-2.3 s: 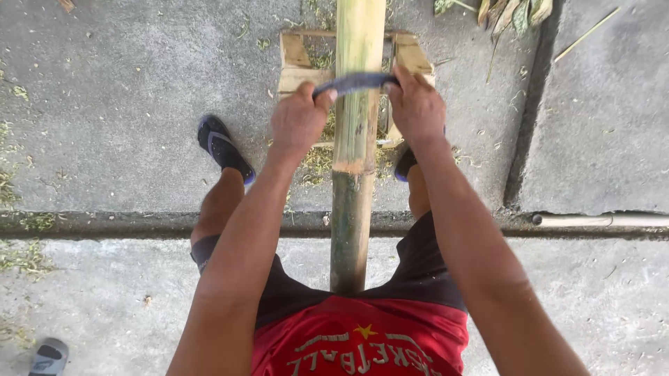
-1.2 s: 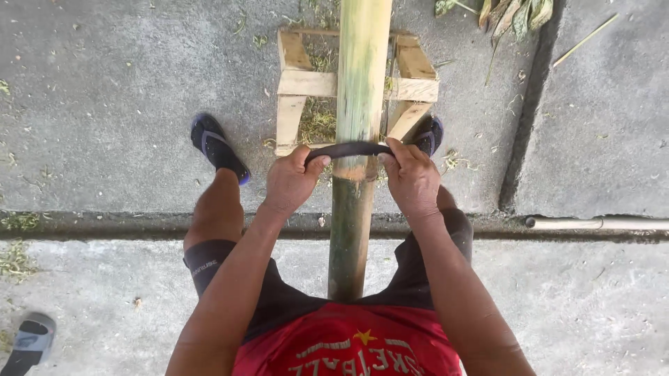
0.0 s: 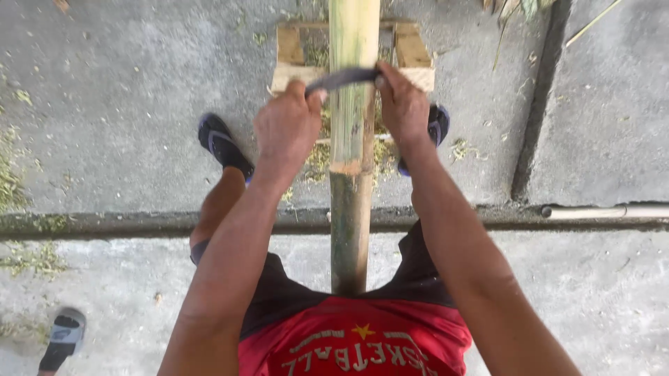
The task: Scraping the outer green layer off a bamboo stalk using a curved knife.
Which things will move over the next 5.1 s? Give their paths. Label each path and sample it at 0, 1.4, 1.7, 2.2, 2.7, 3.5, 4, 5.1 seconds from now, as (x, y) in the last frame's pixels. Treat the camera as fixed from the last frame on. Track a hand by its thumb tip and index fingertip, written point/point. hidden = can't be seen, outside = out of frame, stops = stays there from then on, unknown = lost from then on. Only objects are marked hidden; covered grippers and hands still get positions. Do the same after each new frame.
curved knife: (345, 76) (333, 112) (335, 127) (338, 160) (332, 117) (327, 118) (331, 133) (341, 137)
left hand: (320, 88)/(308, 98) (308, 140)/(299, 135) (310, 155)/(301, 151) (313, 185)/(304, 182) (307, 147)/(299, 146) (303, 144)/(295, 141) (304, 158)/(295, 157) (315, 160)/(310, 156)
right hand: (383, 74)/(377, 66) (372, 99)/(374, 96) (374, 112)/(375, 107) (375, 147)/(376, 144) (376, 96)/(372, 98) (373, 103)/(370, 102) (382, 113)/(375, 120) (327, 231)/(358, 214)

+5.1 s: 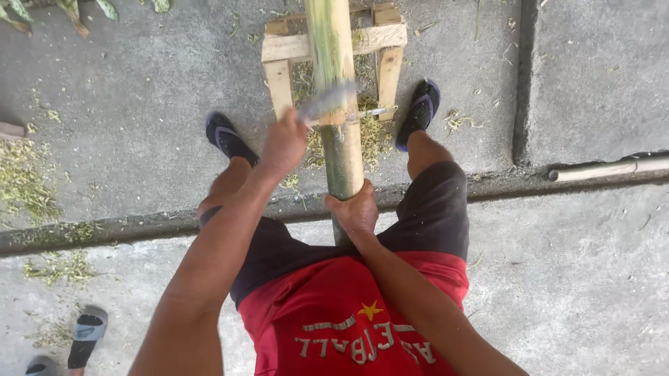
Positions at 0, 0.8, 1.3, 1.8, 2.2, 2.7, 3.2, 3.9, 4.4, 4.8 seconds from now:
curved knife: (327, 100) (347, 102) (349, 105) (349, 97) (305, 52) (308, 52) (349, 102) (329, 96) (354, 102) (325, 74)
thick bamboo stalk: (337, 108) (335, 97) (334, 99) (334, 94) (334, 102) (335, 101) (333, 94) (333, 100) (337, 94) (333, 101)
left hand: (306, 124)/(301, 123) (311, 112)/(307, 113) (317, 117)/(312, 118) (313, 111)/(309, 112) (307, 107)/(307, 111) (307, 111)/(303, 105) (313, 107)/(308, 104) (312, 111)/(310, 110) (315, 112)/(313, 109) (309, 109)/(307, 110)

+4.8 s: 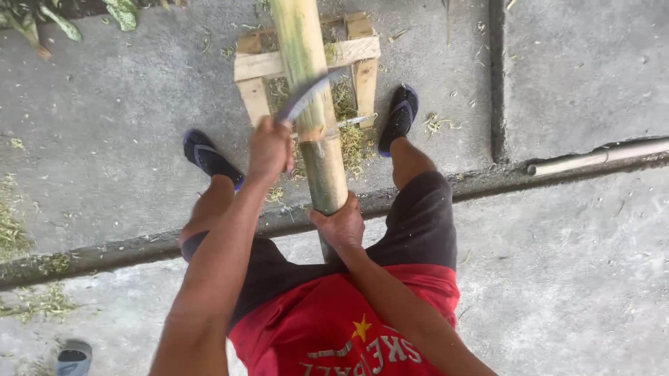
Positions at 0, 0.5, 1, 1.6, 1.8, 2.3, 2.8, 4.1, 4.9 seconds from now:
curved knife: (306, 92) (306, 77) (309, 107) (353, 153) (349, 145) (337, 125) (323, 123) (330, 101) (329, 109)
thick bamboo stalk: (315, 118) (316, 119) (315, 116) (324, 115) (320, 111) (321, 112) (321, 112) (327, 114) (327, 107)
thin bamboo shaving: hidden hidden hidden (339, 154) (336, 147) (335, 137) (454, 8) hidden hidden
left hand: (292, 127)/(290, 127) (302, 120)/(296, 123) (298, 127)/(298, 121) (318, 155)/(312, 154) (321, 160)/(318, 162) (319, 155)/(315, 160) (305, 151)/(303, 159) (306, 128)/(305, 135) (313, 126)/(303, 136)
right hand: (315, 212)/(344, 192) (313, 213)/(345, 192) (316, 211)/(353, 189) (318, 206)/(354, 184) (321, 200)/(353, 177) (331, 145)/(335, 139) (447, 84)/(456, 81) (323, 210)/(354, 188) (358, 107)/(361, 106)

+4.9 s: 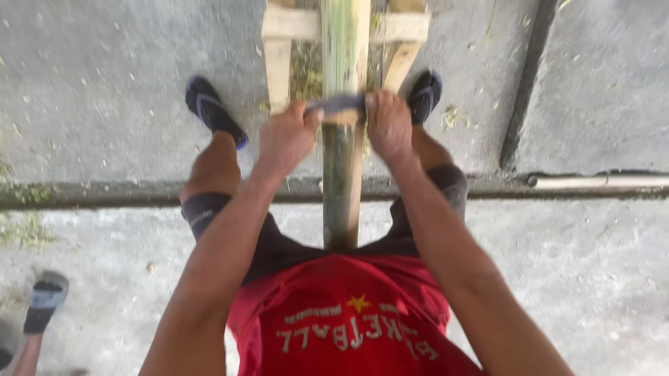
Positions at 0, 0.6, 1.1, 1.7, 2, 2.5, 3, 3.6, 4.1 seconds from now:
curved knife: (339, 103) (340, 122) (335, 132) (334, 134) (331, 134) (326, 137) (333, 108) (338, 120) (333, 115)
left hand: (319, 121)/(306, 128) (316, 122)/(307, 127) (312, 124)/(300, 122) (312, 133)/(300, 137) (312, 131)/(303, 126) (309, 142)/(308, 151) (312, 117)/(303, 130) (316, 128)/(302, 123) (312, 125)/(305, 130)
right hand: (369, 106)/(372, 105) (369, 109)/(371, 114) (368, 115)/(377, 104) (366, 119)/(374, 110) (362, 120)/(373, 105) (350, 120)/(361, 103) (371, 92)/(376, 84) (373, 110)/(376, 97) (366, 105)/(376, 89)

